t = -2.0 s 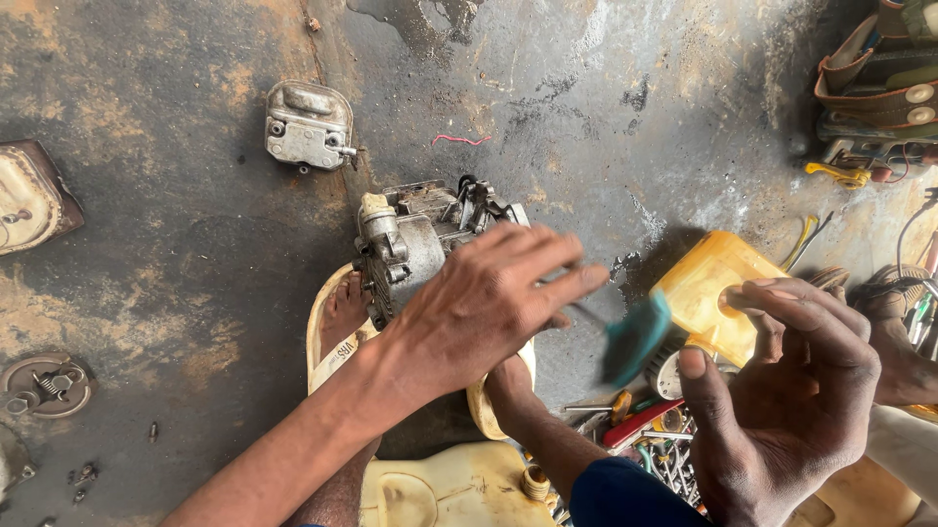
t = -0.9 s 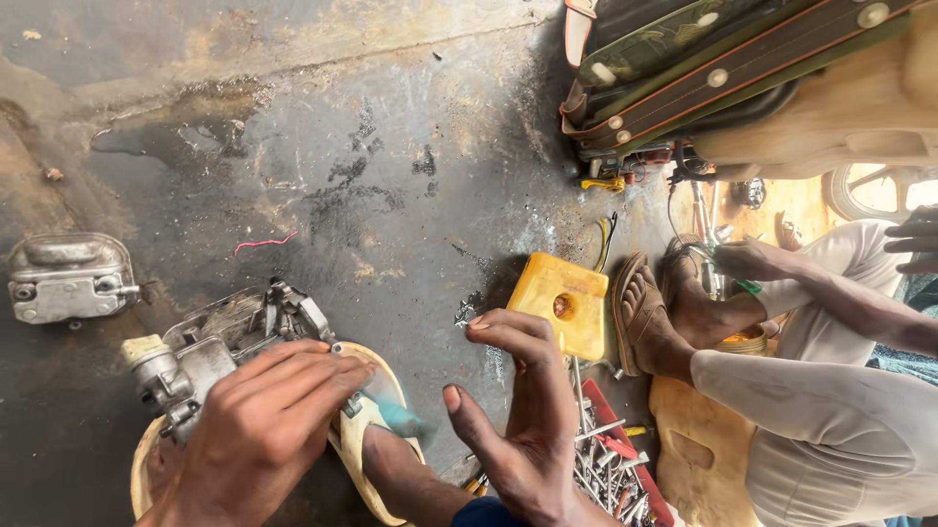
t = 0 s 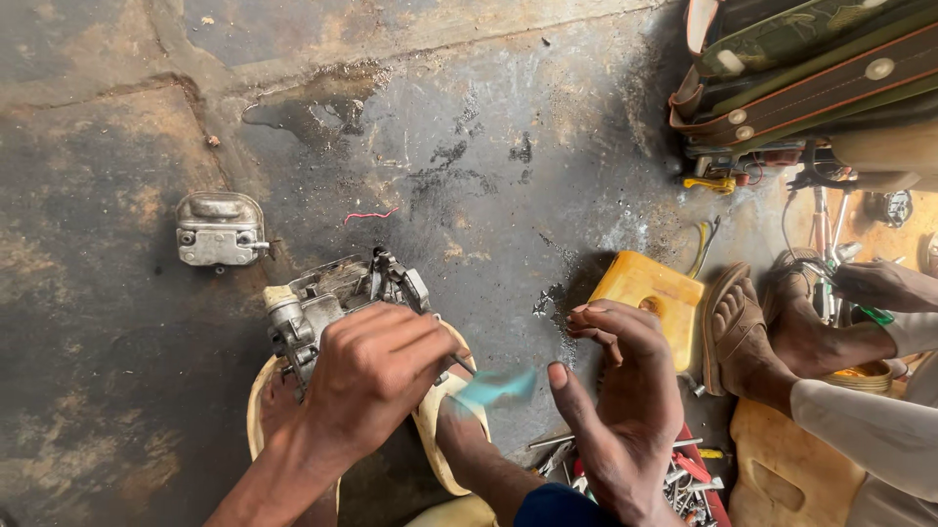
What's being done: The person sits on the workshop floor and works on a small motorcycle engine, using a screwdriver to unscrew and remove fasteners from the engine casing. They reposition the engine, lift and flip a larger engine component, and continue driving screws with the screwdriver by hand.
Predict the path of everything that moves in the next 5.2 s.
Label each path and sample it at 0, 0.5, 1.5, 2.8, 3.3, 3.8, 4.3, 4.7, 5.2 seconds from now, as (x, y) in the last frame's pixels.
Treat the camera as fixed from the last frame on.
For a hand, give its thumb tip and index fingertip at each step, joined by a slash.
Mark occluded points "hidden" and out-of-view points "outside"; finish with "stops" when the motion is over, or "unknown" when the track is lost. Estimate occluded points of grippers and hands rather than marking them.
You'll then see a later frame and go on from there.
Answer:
teal T-handle screwdriver: (490, 386) (505, 387) (521, 374) (477, 437) (448, 446) (491, 431) (498, 440) (503, 448) (497, 451)
small metal engine block: (340, 307) (340, 307) (340, 307) (369, 332) (356, 330) (365, 327) stops
left hand: (450, 370)/(455, 347) (458, 360)/(457, 334) (433, 364)/(428, 303) (382, 410)/(371, 322) (401, 381)/(341, 308) (414, 369)/(376, 304) stops
right hand: (550, 370)/(590, 314) (553, 372)/(593, 315) (489, 422)/(485, 362) (483, 449)/(455, 413) (440, 455)/(424, 404) (502, 448)/(446, 373) (511, 435)/(447, 368) (517, 424)/(458, 375) (503, 427)/(446, 382)

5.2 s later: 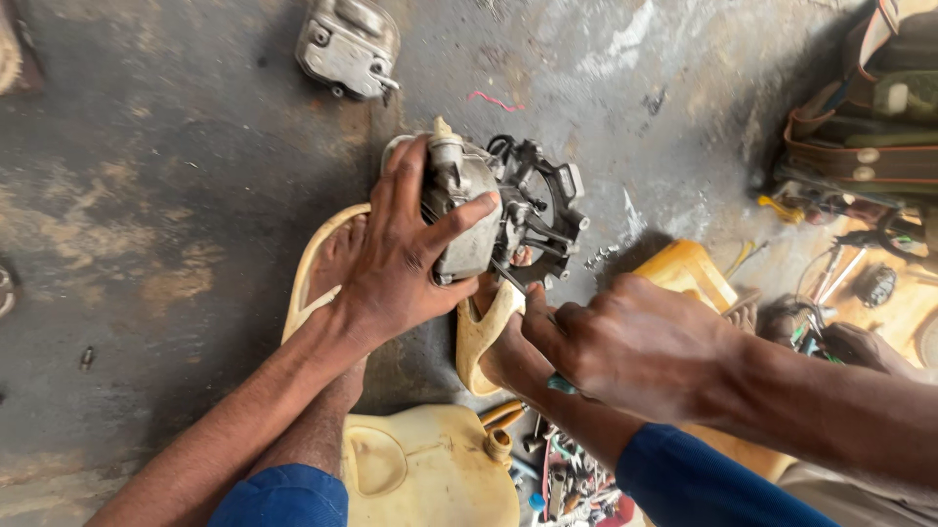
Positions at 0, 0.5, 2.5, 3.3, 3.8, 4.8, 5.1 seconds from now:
teal T-handle screwdriver: (558, 378) (557, 356) hidden hidden hidden hidden (587, 175)
small metal engine block: (488, 212) (491, 205) hidden (482, 156) (480, 162) (469, 169) (470, 167)
right hand: (568, 358)/(525, 298) (570, 348)/(545, 287) (682, 231)/(729, 177) (572, 149)/(586, 128) (583, 155)/(600, 129) (531, 192)/(546, 176) (546, 137)/(586, 136)

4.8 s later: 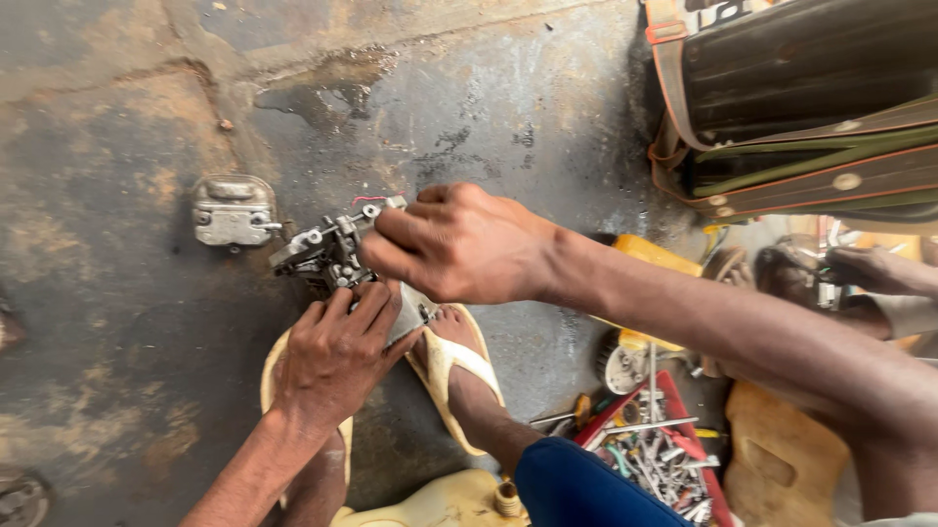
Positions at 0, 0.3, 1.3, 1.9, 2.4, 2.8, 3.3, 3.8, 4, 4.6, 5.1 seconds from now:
teal T-handle screwdriver: hidden (408, 246) (442, 257) (455, 255) (461, 252) (455, 245) (470, 248) (477, 249) (473, 239) (466, 252) (453, 242)
left hand: (418, 331)/(390, 287) (415, 342)/(385, 286) (429, 295)/(449, 266) (439, 278)/(438, 256) (442, 276)/(429, 247) (431, 269)/(413, 258) (420, 270)/(415, 254) (430, 275)/(416, 259) (432, 281)/(418, 253) (428, 288)/(423, 261) (430, 276)/(413, 259)
right hand: (394, 270)/(387, 256) (363, 230)/(387, 220) (446, 299)/(400, 197) (461, 287)/(450, 209) (517, 222)/(511, 209) (437, 277)/(444, 247) (427, 277)/(430, 249) (419, 274)/(422, 230) (426, 270)/(432, 220) (416, 272)/(417, 221) (411, 277)/(418, 218)

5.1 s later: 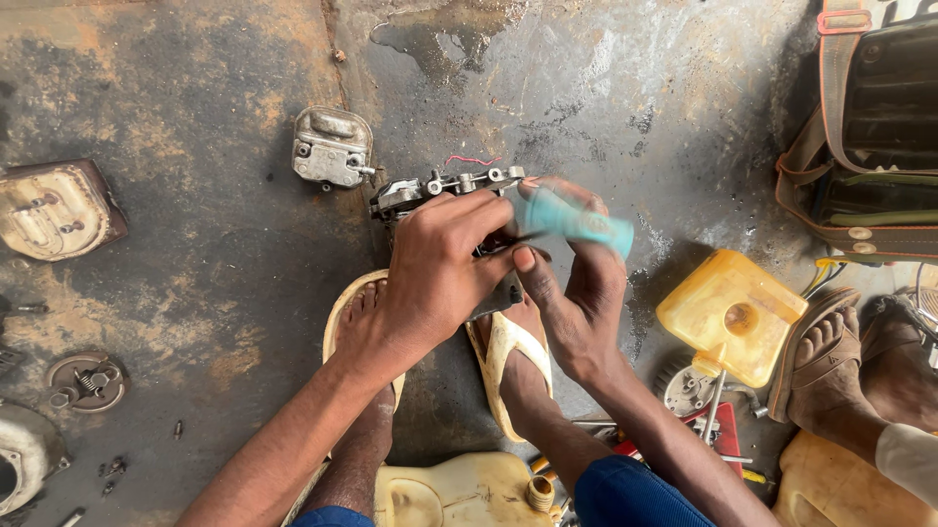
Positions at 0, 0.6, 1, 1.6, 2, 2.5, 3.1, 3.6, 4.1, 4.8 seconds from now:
teal T-handle screwdriver: (566, 224) (596, 229) (575, 244) (592, 241) (598, 234) (609, 217) (670, 136) (603, 162) (576, 167) (577, 157)
small metal engine block: (448, 222) (448, 222) (448, 222) (448, 222) (448, 222) (448, 222) (448, 222) (448, 222) (448, 222) (456, 246)
left hand: (529, 255)/(515, 233) (519, 265)/(539, 234) (530, 258)/(544, 238) (525, 255)/(515, 238) (527, 256)/(514, 237) (534, 253)/(509, 240) (544, 213)/(536, 191) (510, 206)/(512, 189) (475, 192)/(468, 166) (527, 326)/(459, 169)
right hand: (516, 253)/(534, 191) (517, 260)/(546, 188) (514, 262)/(550, 193) (518, 266)/(553, 193) (516, 268)/(552, 192) (537, 265)/(567, 185) (732, 125)/(631, 202) (646, 130)/(585, 211) (600, 144)/(555, 219) (579, 109)/(572, 118)

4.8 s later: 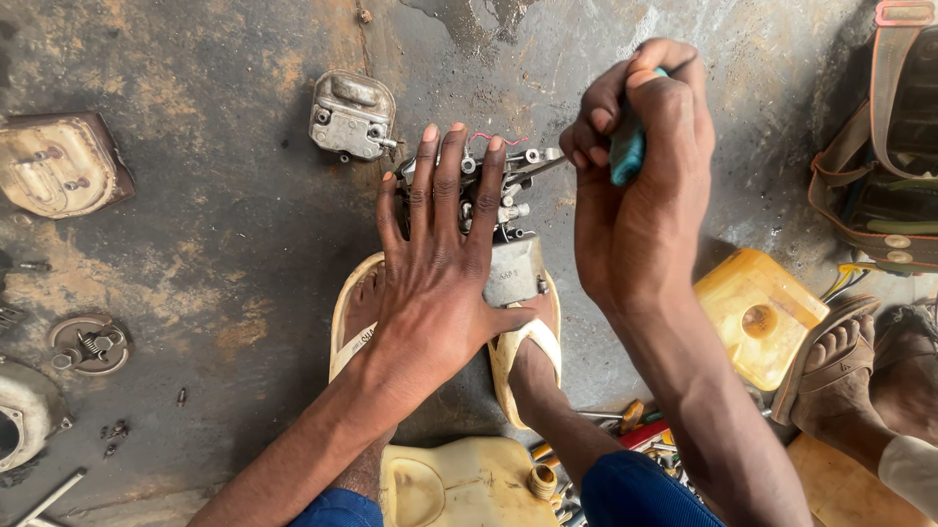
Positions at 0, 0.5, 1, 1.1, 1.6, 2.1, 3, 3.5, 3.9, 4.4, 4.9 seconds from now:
teal T-handle screwdriver: (627, 141) (590, 176) (619, 141) (619, 138) (618, 135) (615, 131) (632, 173) (655, 163) (640, 163) (646, 171) (638, 151)
small metal engine block: (484, 228) (482, 226) (481, 227) (482, 227) (484, 225) (483, 225) (490, 233) (495, 257) stops
left hand: (547, 315)/(491, 146) (508, 294)/(496, 149) (527, 295)/(499, 147) (527, 296)/(499, 147) (528, 304)/(500, 147) (531, 305)/(500, 148) (525, 326)/(525, 153) (602, 197)/(604, 184) (596, 191)/(581, 180) (584, 190)/(588, 172) (557, 182)/(577, 169)
right hand: (637, 87)/(626, 97) (600, 94)/(621, 103) (554, 156)/(620, 110) (560, 163)/(622, 115) (567, 194)/(620, 128) (561, 192)/(610, 114) (646, 193)/(600, 142) (647, 216)/(678, 146) (713, 162)/(692, 170) (633, 196)/(647, 161) (590, 187)/(600, 170)

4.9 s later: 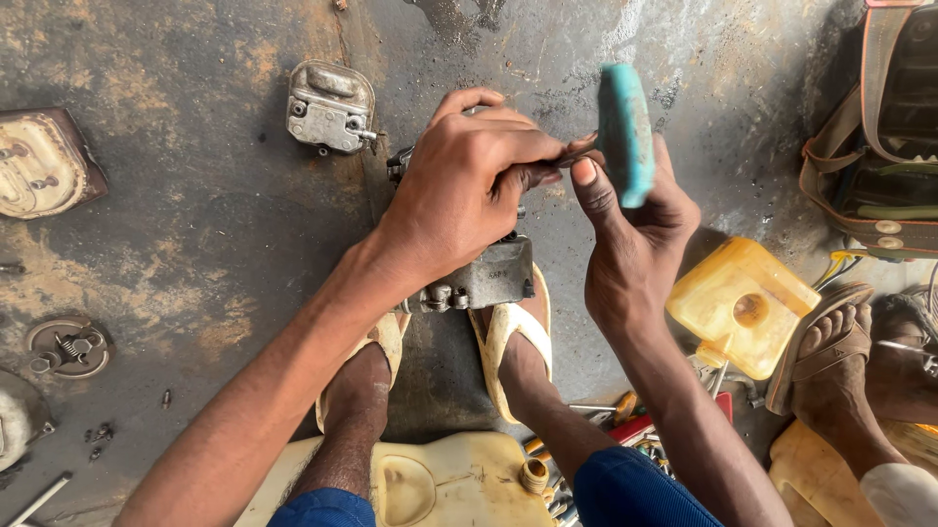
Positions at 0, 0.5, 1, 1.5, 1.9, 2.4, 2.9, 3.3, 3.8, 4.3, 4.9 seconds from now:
teal T-handle screwdriver: (623, 138) (622, 142) (624, 164) (636, 163) (614, 175) (548, 154) (591, 159) (589, 161) (607, 161) (617, 161) (628, 146)
left hand: (541, 171)/(560, 157) (549, 178)/(564, 161) (553, 185)/(557, 176) (553, 182)/(553, 165) (548, 193)/(551, 169) (529, 193)/(536, 146) (539, 191)/(535, 158) (543, 190)/(540, 155) (558, 193)/(554, 154) (552, 190)/(568, 159) (566, 178)/(552, 162)
right hand: (575, 176)/(585, 158) (568, 179)/(593, 137) (555, 182)/(587, 128) (547, 188)/(592, 114) (549, 190)/(585, 122) (518, 199)/(559, 129) (531, 194)/(572, 124) (540, 192)/(576, 124) (548, 191)/(582, 127) (546, 198)/(588, 124) (558, 192)/(600, 127)

